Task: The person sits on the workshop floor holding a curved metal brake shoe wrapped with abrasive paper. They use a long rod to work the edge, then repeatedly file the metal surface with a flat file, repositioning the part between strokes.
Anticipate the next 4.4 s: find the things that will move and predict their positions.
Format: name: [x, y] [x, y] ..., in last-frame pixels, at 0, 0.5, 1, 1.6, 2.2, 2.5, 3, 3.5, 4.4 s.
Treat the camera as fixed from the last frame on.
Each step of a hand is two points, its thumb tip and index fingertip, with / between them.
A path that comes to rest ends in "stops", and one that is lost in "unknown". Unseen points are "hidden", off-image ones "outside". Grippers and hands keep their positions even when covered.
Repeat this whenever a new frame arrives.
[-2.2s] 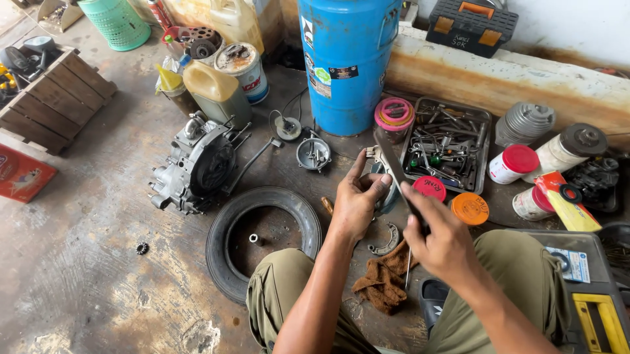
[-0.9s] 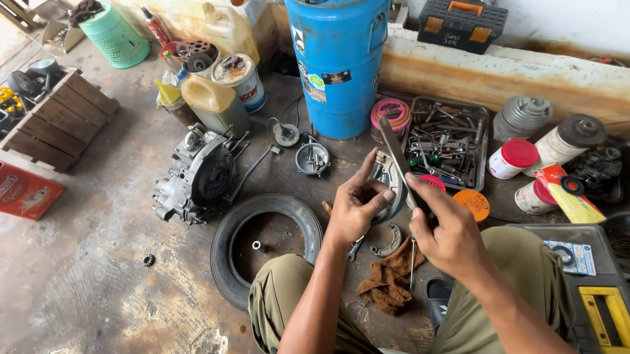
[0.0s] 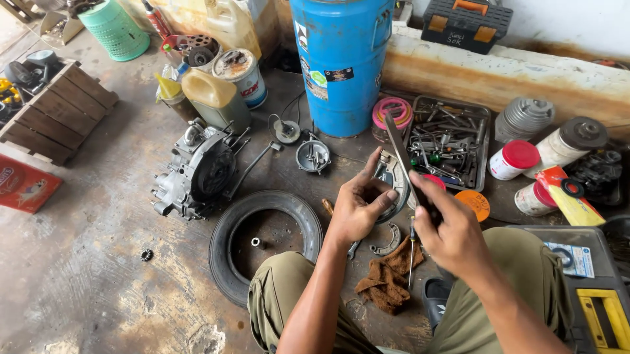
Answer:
curved brake shoe with blue-green lining: [398, 182] [391, 178] [390, 176] [400, 177] [399, 178] [396, 178] [392, 178] [388, 175] [380, 170]
flat file with black and yellow handle: [412, 177] [409, 197] [408, 206] [413, 177] [419, 204] [411, 183] [413, 203] [407, 196] [398, 186]
left hand: [394, 197]/[381, 152] [388, 191]/[372, 148] [388, 186]/[368, 146] [396, 192]/[380, 147] [392, 192]/[376, 148] [392, 192]/[375, 149] [387, 188]/[365, 149] [385, 182]/[359, 148] [380, 177]/[350, 147]
right hand: [421, 208]/[407, 173] [417, 226]/[407, 193] [417, 234]/[409, 202] [420, 196]/[410, 160] [425, 222]/[413, 184] [418, 207]/[407, 172] [419, 230]/[408, 197] [412, 221]/[402, 189] [403, 208]/[392, 174]

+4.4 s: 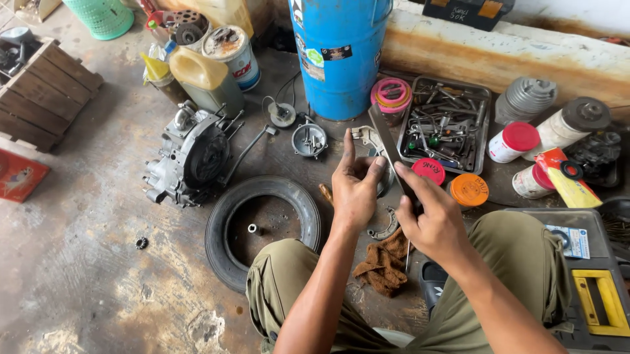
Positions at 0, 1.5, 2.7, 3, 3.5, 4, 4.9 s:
curved brake shoe with blue-green lining: [381, 155] [364, 147] [363, 155] [362, 155] [354, 152] [351, 150] [377, 163]
flat file with black and yellow handle: [401, 173] [392, 181] [406, 201] [395, 216] [389, 190] [386, 185] [440, 171]
left hand: [381, 163]/[349, 132] [369, 160]/[335, 150] [352, 155]/[347, 139] [348, 158]/[336, 144] [361, 163]/[335, 153] [355, 161]/[325, 157] [368, 164]/[347, 149]
right hand: [405, 195]/[394, 161] [399, 205]/[388, 175] [407, 229]/[409, 193] [397, 243]/[394, 207] [397, 220]/[389, 187] [394, 211]/[382, 178] [434, 208]/[443, 173]

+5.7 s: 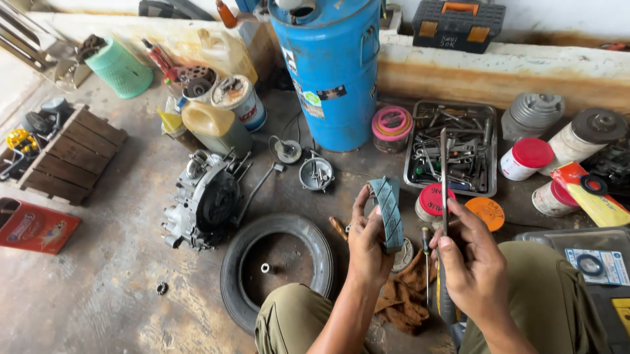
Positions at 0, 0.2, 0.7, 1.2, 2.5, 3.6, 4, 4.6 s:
curved brake shoe with blue-green lining: [389, 212] [389, 218] [377, 210] [362, 207] [374, 212] [381, 212] [390, 216] [391, 212]
flat file with black and yellow handle: [445, 218] [444, 224] [425, 231] [397, 252] [400, 251] [406, 250] [409, 235] [420, 264]
left hand: [379, 213]/[369, 187] [382, 215]/[378, 184] [368, 207]/[371, 189] [348, 204]/[351, 191] [364, 209]/[356, 188] [371, 206]/[363, 183] [382, 215]/[366, 182] [382, 214]/[366, 179]
right hand: [440, 243]/[450, 203] [438, 247]/[448, 207] [424, 260]/[427, 219] [401, 287]/[399, 252] [406, 281]/[400, 245] [408, 281]/[407, 246] [412, 262]/[411, 221] [423, 284]/[422, 244]

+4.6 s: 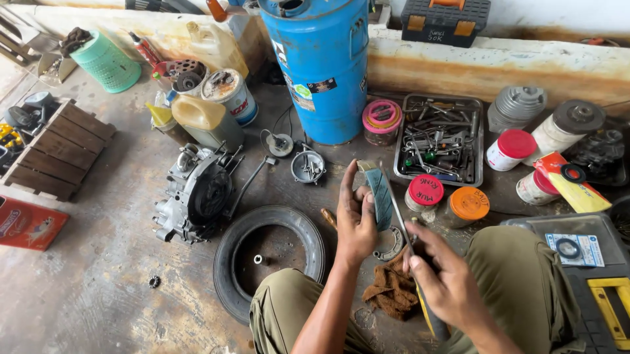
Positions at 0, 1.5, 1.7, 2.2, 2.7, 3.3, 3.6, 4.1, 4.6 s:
curved brake shoe with blue-green lining: [379, 195] [386, 209] [382, 205] [380, 197] [379, 197] [386, 195] [390, 198] [377, 202] [380, 199]
flat file with black and yellow handle: [408, 243] [449, 207] [450, 212] [436, 217] [419, 223] [425, 217] [412, 215] [397, 217] [397, 209]
left hand: [370, 197]/[353, 164] [383, 205]/[380, 172] [380, 199]/[385, 182] [376, 191]/[383, 173] [372, 192]/[364, 168] [381, 201]/[361, 163] [387, 204]/[363, 164] [375, 194]/[361, 167] [378, 195]/[364, 169]
right hand: [410, 262]/[409, 223] [452, 228]/[450, 186] [453, 231]/[451, 190] [437, 235]/[437, 194] [419, 247]/[422, 206] [423, 249]/[426, 209] [415, 250]/[414, 210] [404, 246]/[397, 214] [401, 237]/[396, 207]

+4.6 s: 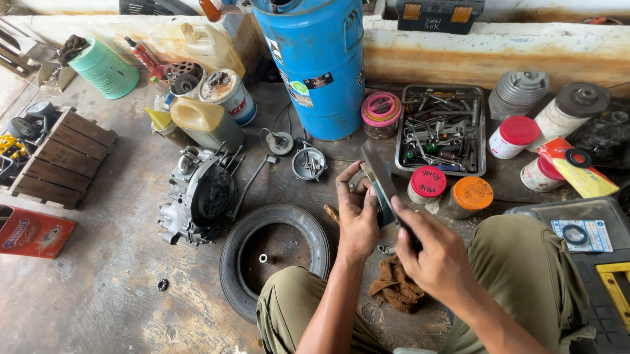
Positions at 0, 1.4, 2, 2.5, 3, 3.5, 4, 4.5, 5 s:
flat file with black and yellow handle: [396, 203] [395, 199] [393, 202] [394, 200] [398, 188] [395, 203] [393, 211] [397, 193] [395, 204]
right hand: [401, 231]/[395, 200] [401, 225]/[396, 193] [401, 233]/[391, 200] [400, 224]/[387, 196] [402, 212]/[389, 183] [402, 227]/[397, 194] [402, 241]/[391, 207] [402, 221]/[399, 192] [401, 226]/[396, 195]

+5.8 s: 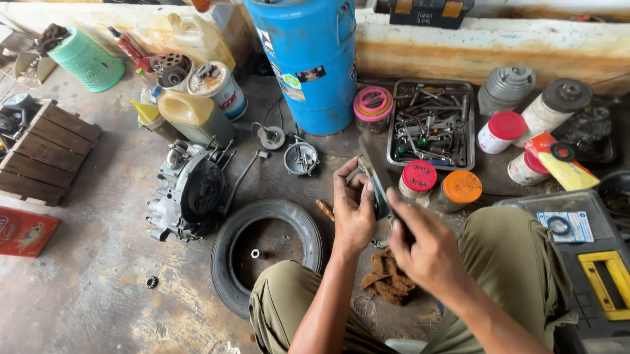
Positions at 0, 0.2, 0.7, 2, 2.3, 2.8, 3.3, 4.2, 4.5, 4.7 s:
flat file with black and yellow handle: [391, 197] [395, 185] [396, 195] [399, 202] [402, 200] [403, 194] [431, 182] [428, 169] [405, 187] [402, 188]
left hand: [371, 183]/[358, 160] [374, 185]/[360, 160] [375, 186]/[359, 160] [380, 195]/[360, 187] [379, 194]/[363, 188] [380, 189]/[363, 186] [373, 192]/[351, 180] [380, 197]/[363, 167] [356, 184]/[351, 170] [352, 179]/[354, 167]
right hand: [398, 221]/[386, 194] [399, 210]/[389, 180] [397, 225]/[396, 192] [400, 220]/[398, 184] [399, 217]/[398, 182] [402, 210]/[396, 178] [428, 195]/[429, 153] [429, 192]/[423, 172] [393, 203]/[386, 187] [381, 216]/[386, 203]

